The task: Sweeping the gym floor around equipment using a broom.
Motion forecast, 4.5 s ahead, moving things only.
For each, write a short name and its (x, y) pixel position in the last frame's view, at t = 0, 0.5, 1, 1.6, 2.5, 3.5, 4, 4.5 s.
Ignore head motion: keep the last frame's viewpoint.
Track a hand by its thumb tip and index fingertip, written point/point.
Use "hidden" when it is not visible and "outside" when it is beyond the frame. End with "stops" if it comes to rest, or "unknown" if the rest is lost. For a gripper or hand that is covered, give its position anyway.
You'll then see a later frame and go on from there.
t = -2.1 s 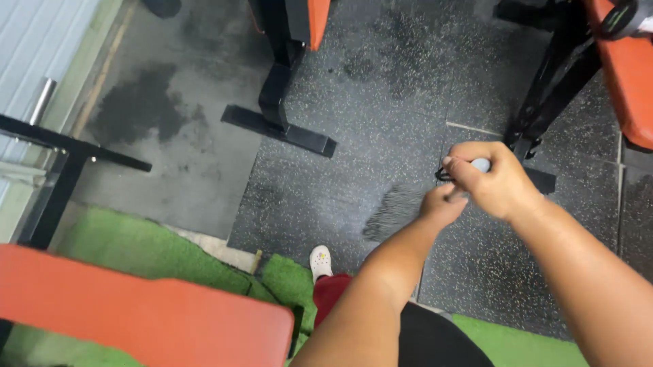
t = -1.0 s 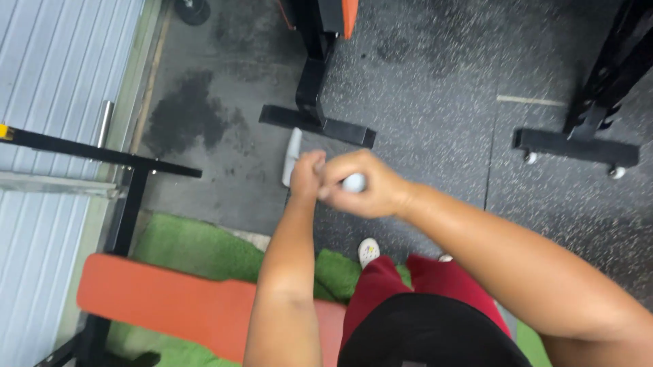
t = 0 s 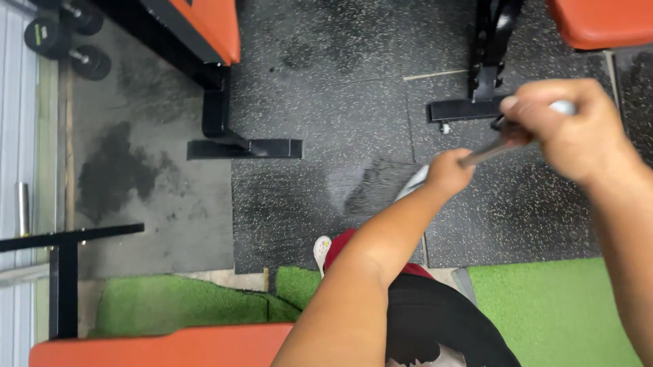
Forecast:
gray broom: (469, 160) (453, 104) outside (326, 15) (376, 115) outside (380, 98) (388, 17)
left hand: (472, 164)/(473, 156) (472, 121)/(473, 114) (347, 31)/(348, 28) (342, 53)/(351, 36) (408, 165)/(399, 166) (368, 14)/(368, 1) (394, 131)/(387, 128) (414, 78)/(405, 93)
right hand: (505, 109)/(506, 128) (408, 13)/(423, 38) outside outside/(332, 1) outside/(347, 25) outside (412, 70)/(402, 91) outside

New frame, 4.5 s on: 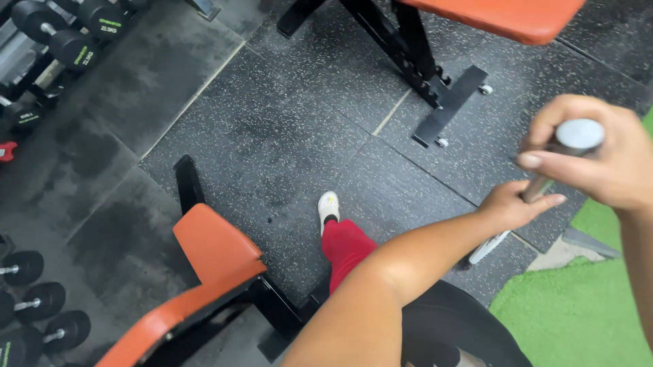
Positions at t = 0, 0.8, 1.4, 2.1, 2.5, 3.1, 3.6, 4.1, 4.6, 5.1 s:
gray broom: (533, 192) (239, 36) (312, 56) (362, 59) (224, 6) outside (322, 46) (274, 44) outside outside
left hand: (561, 201)/(539, 207) (269, 56)/(275, 56) (333, 81)/(335, 69) (398, 81)/(400, 82) (267, 22)/(268, 19) (249, 27)/(252, 18) (358, 79)/(363, 77) (322, 52)/(327, 51) outside outside
right hand: (530, 154)/(540, 144) (206, 12)/(208, 11) (322, 6)/(317, 9) outside outside outside outside outside outside outside

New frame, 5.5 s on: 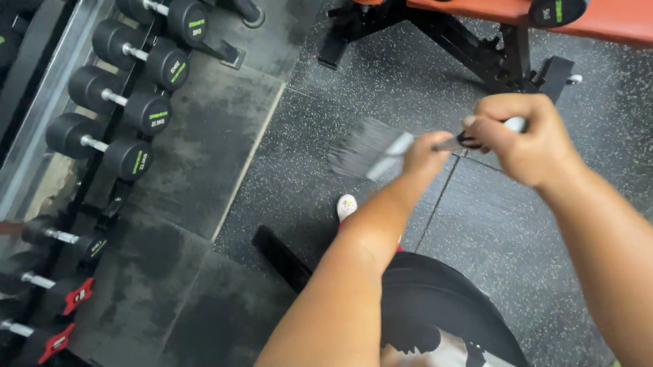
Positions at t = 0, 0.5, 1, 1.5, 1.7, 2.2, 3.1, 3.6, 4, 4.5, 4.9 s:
gray broom: (441, 147) (428, 143) (205, 78) (250, 61) (316, 99) (468, 213) (384, 145) (417, 203) (535, 282) (640, 309) outside
left hand: (447, 149)/(448, 136) (455, 138)/(449, 145) (253, 78)/(258, 75) (277, 80)/(281, 68) (337, 117)/(343, 102) (476, 227)/(487, 222) (377, 179)/(382, 192) (386, 202)/(389, 220) (498, 273)/(502, 291) (573, 283)/(580, 290) (593, 260)/(598, 275)
right hand: (469, 126)/(476, 143) (370, 94)/(387, 106) (143, 47)/(158, 57) (243, 16)/(255, 47) (343, 57)/(341, 82) (521, 180)/(509, 193) (364, 77)/(367, 82) (513, 227)/(523, 215) (609, 321)/(607, 314) outside outside

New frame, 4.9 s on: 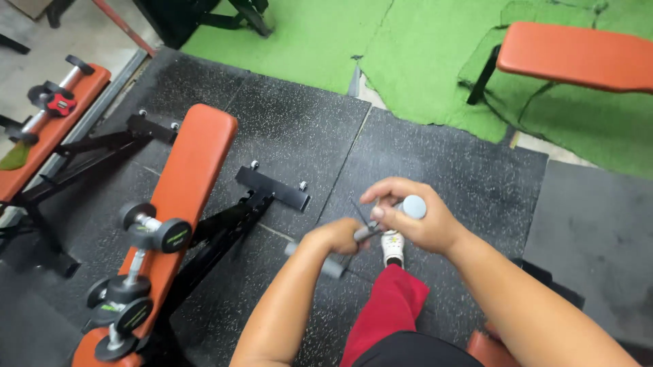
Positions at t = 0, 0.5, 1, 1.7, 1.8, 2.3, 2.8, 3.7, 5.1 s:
gray broom: (363, 233) (375, 133) (358, 61) (343, 77) (346, 81) (365, 32) (368, 2) (326, 53) (223, 8)
left hand: (358, 246)/(371, 240) (373, 167)/(387, 166) (378, 82)/(385, 84) (353, 116)/(356, 112) (354, 120)/(359, 115) (366, 71)/(372, 64) (368, 35)/(369, 32) (340, 86)/(341, 82) (246, 40)/(245, 42)
right hand: (377, 213)/(369, 205) (382, 75)/(378, 80) (338, 61)/(343, 59) (331, 3)/(337, 15) (337, 4)/(342, 16) outside outside outside outside

